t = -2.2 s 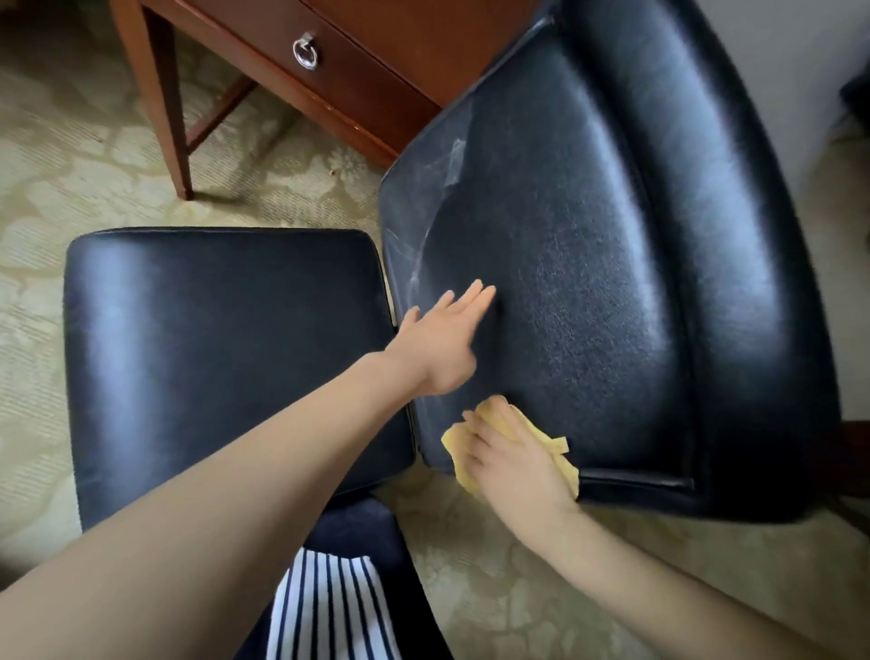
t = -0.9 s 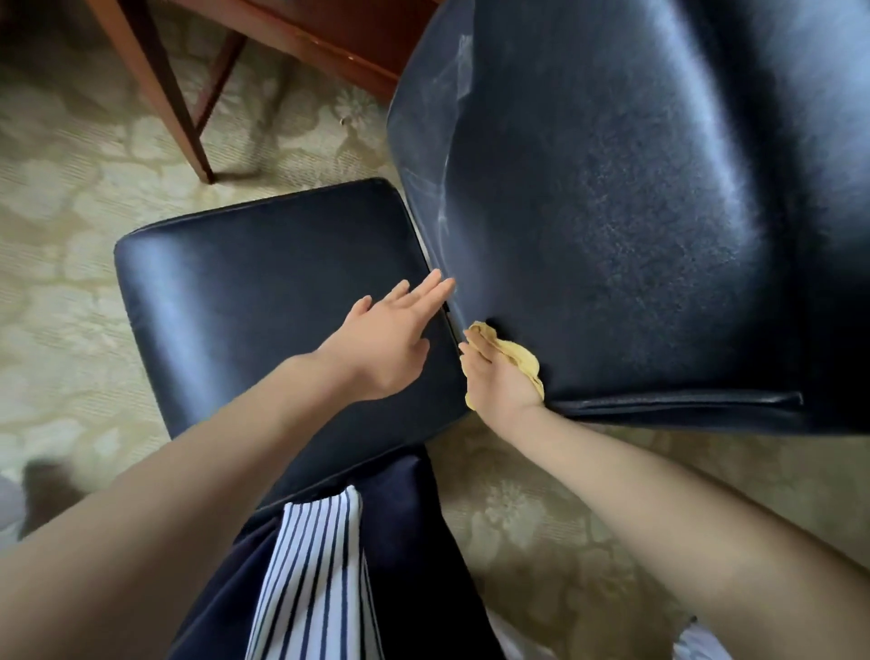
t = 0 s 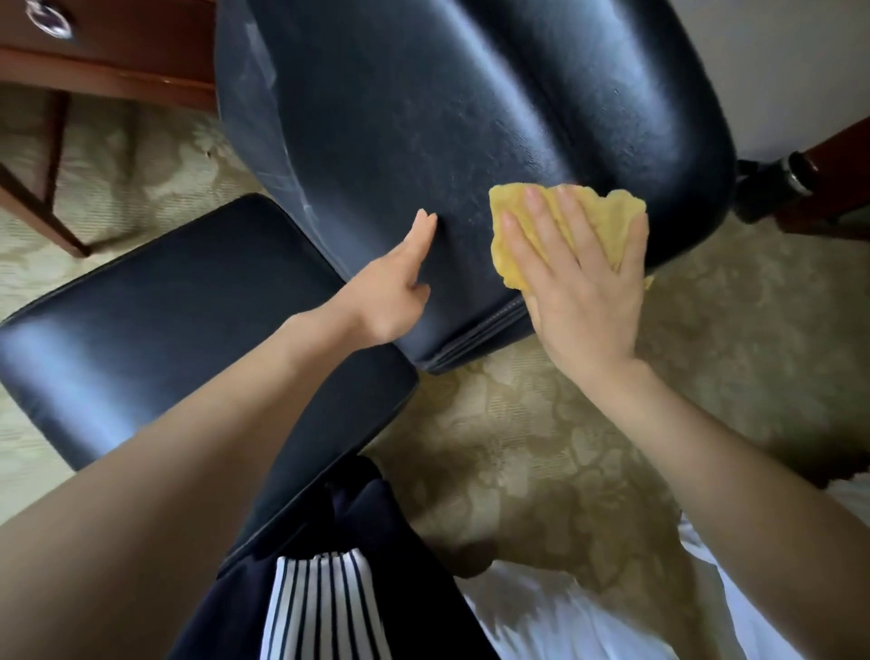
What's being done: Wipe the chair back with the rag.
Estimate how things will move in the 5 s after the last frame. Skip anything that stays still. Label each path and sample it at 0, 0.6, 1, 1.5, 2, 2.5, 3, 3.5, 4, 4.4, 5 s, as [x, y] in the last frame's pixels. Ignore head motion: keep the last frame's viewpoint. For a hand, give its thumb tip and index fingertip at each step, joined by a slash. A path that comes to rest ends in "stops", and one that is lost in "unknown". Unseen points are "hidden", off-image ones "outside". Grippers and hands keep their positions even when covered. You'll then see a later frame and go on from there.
yellow rag: [565, 234] [504, 272] [489, 235] [439, 106] outside outside [274, 49] outside [293, 175] [360, 171] outside
left hand: [415, 282]/[427, 207] [409, 285]/[429, 211] [349, 271]/[367, 193] [175, 263]/[184, 169] [276, 194]/[264, 117] [344, 204]/[328, 121] [335, 202]/[315, 115] [317, 213]/[307, 134] [252, 248]/[260, 207] [262, 158]/[242, 62] [256, 159]/[255, 84]
right hand: [534, 258]/[511, 216] [494, 301]/[461, 260] [485, 260]/[447, 219] [434, 150]/[394, 83] outside [201, 59]/[161, 2] [287, 92]/[252, 72] [188, 40]/outside [282, 223]/[240, 198] [351, 211]/[297, 206] outside

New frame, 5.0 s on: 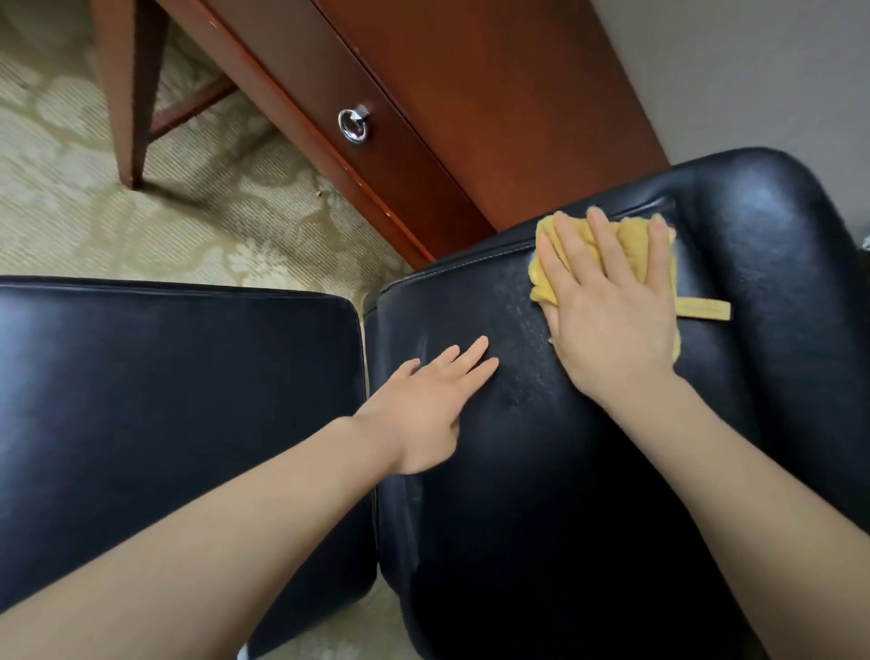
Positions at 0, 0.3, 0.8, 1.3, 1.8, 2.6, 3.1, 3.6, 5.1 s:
yellow rag: [609, 269] [501, 252] [417, 368] [513, 530] [608, 347] [403, 336] [424, 518] [562, 521] [495, 563]
left hand: [445, 405]/[496, 347] [358, 374]/[398, 318] [335, 387]/[373, 333] [449, 428]/[490, 344] [436, 426]/[476, 345] [313, 409]/[340, 348] [368, 426]/[412, 359] [422, 442]/[488, 372] [544, 535]/[538, 496]
right hand: [546, 290]/[548, 227] [436, 272]/[433, 224] [421, 389]/[397, 364] [468, 539]/[447, 485] [564, 364]/[555, 304] [395, 375]/[369, 339] [417, 550]/[383, 516] [563, 564]/[523, 488] [624, 504]/[573, 418]

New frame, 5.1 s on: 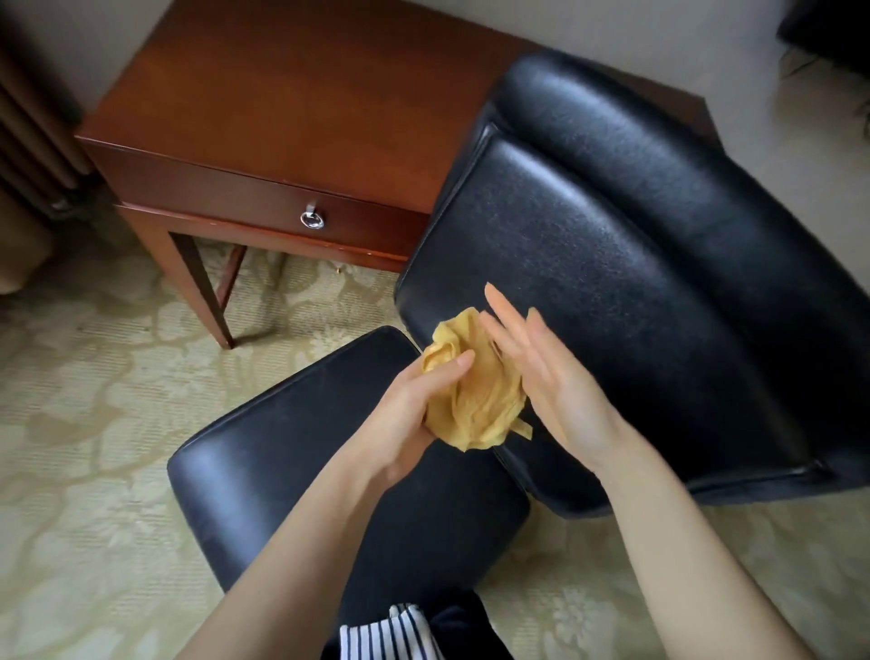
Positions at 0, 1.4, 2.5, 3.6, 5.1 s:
yellow rag: [473, 384] [491, 401] [425, 505] [473, 443] [457, 341]
left hand: [473, 351]/[491, 344] [484, 356]/[498, 342] [399, 463]/[366, 452] [449, 434]/[455, 424] [400, 409]/[409, 403]
right hand: [503, 313]/[474, 292] [519, 360]/[524, 331] [432, 477]/[437, 476] [508, 404]/[457, 415] [445, 363]/[426, 344]

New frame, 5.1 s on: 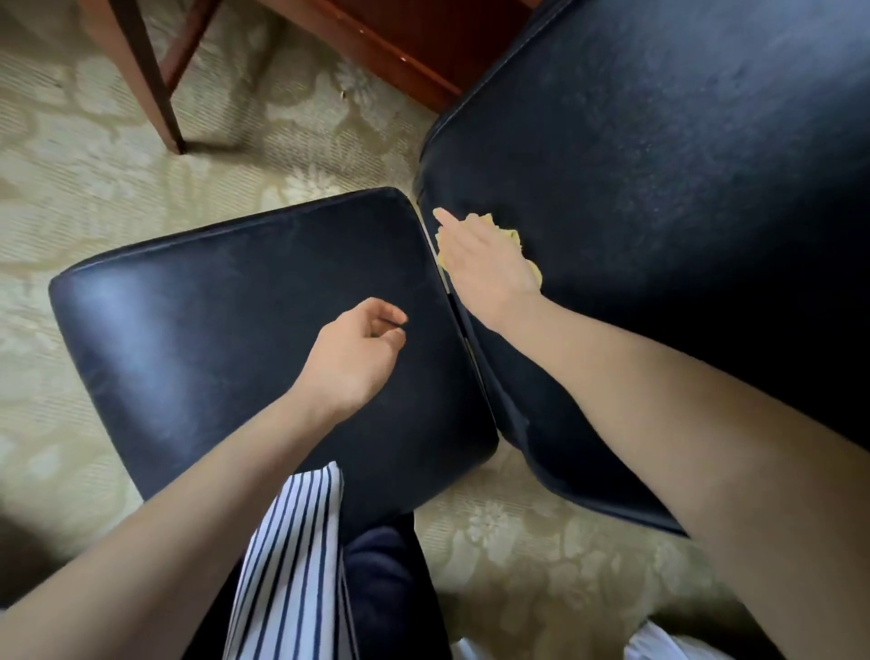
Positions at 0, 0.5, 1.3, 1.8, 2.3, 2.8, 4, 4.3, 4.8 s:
yellow rag: [489, 248] [551, 426] [557, 198] [482, 250] [526, 426] [628, 457] [503, 84] [438, 180] [514, 383]
left hand: [391, 325]/[405, 319] [473, 337]/[489, 263] [404, 269]/[432, 191] [403, 295]/[428, 224] [435, 331]/[464, 269] [496, 323]/[529, 248] [431, 269]/[429, 180] [353, 268]/[341, 196] [423, 274]/[429, 198]
right hand: [463, 274]/[444, 239] [535, 450]/[522, 429] [534, 219]/[517, 192] [460, 286]/[449, 251] [516, 459]/[505, 431] [660, 469]/[631, 453] [443, 101]/[448, 97] [416, 217]/[407, 184] [505, 408]/[489, 384]

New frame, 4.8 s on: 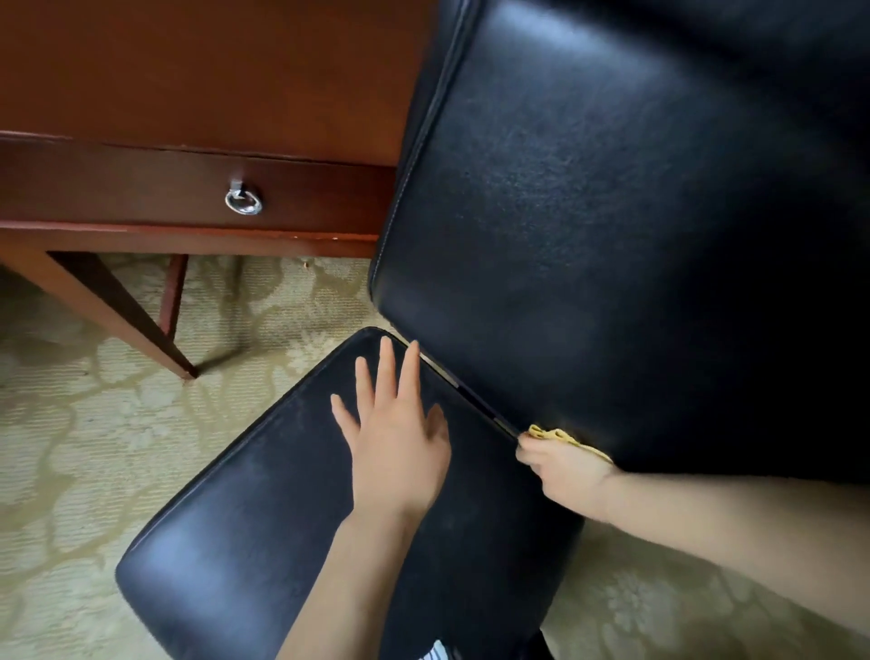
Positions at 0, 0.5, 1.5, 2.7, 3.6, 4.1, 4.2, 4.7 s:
yellow rag: [565, 444] [827, 377] outside hidden hidden hidden hidden hidden
black leather swivel chair: [557, 293] [557, 293] [581, 313] outside outside outside outside outside
left hand: [425, 394]/[400, 329] [552, 445]/[552, 318] outside unknown
right hand: [570, 474]/[543, 456] [788, 425]/[713, 409] outside unknown

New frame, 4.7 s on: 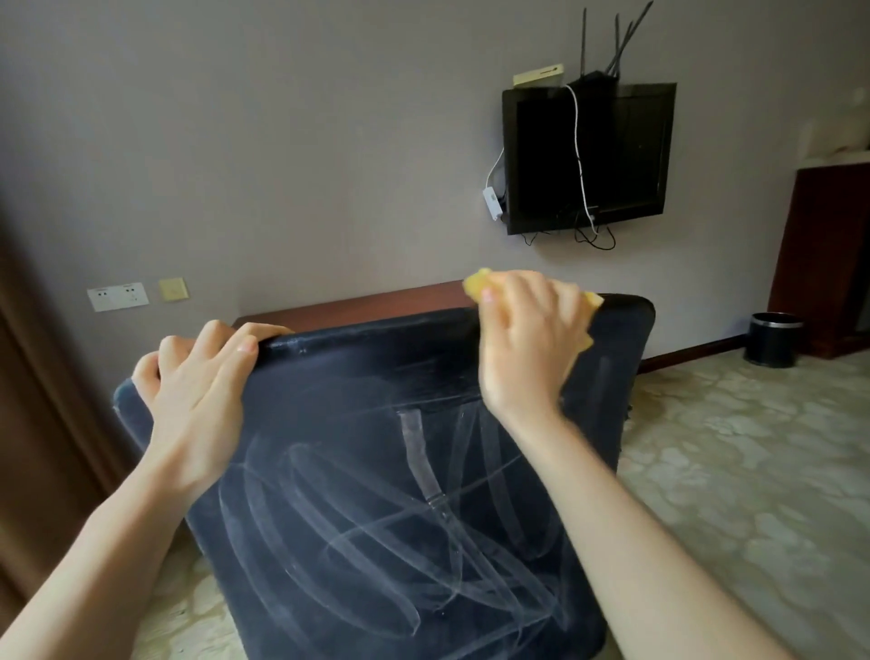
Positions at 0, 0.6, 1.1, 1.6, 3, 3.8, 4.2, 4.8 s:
yellow rag: [533, 302] [437, 315] [621, 302] [548, 313] [268, 395] [190, 459] [419, 385] [261, 472]
black leather swivel chair: [415, 504] [428, 521] [454, 515] [442, 522] [334, 546] [357, 559] [357, 559] [363, 501]
left hand: [229, 344]/[290, 330] [211, 332]/[302, 340] [247, 317]/[346, 326] [256, 323]/[329, 314] [61, 420]/[138, 355] [42, 457]/[96, 391] [210, 396]/[215, 330] [190, 389]/[232, 343]
right hand: [497, 286]/[487, 286] [393, 319]/[385, 303] [641, 266]/[625, 268] [492, 282]/[487, 291] [265, 383]/[190, 333] [204, 447]/[177, 452] [422, 380]/[393, 373] [249, 479]/[208, 468]

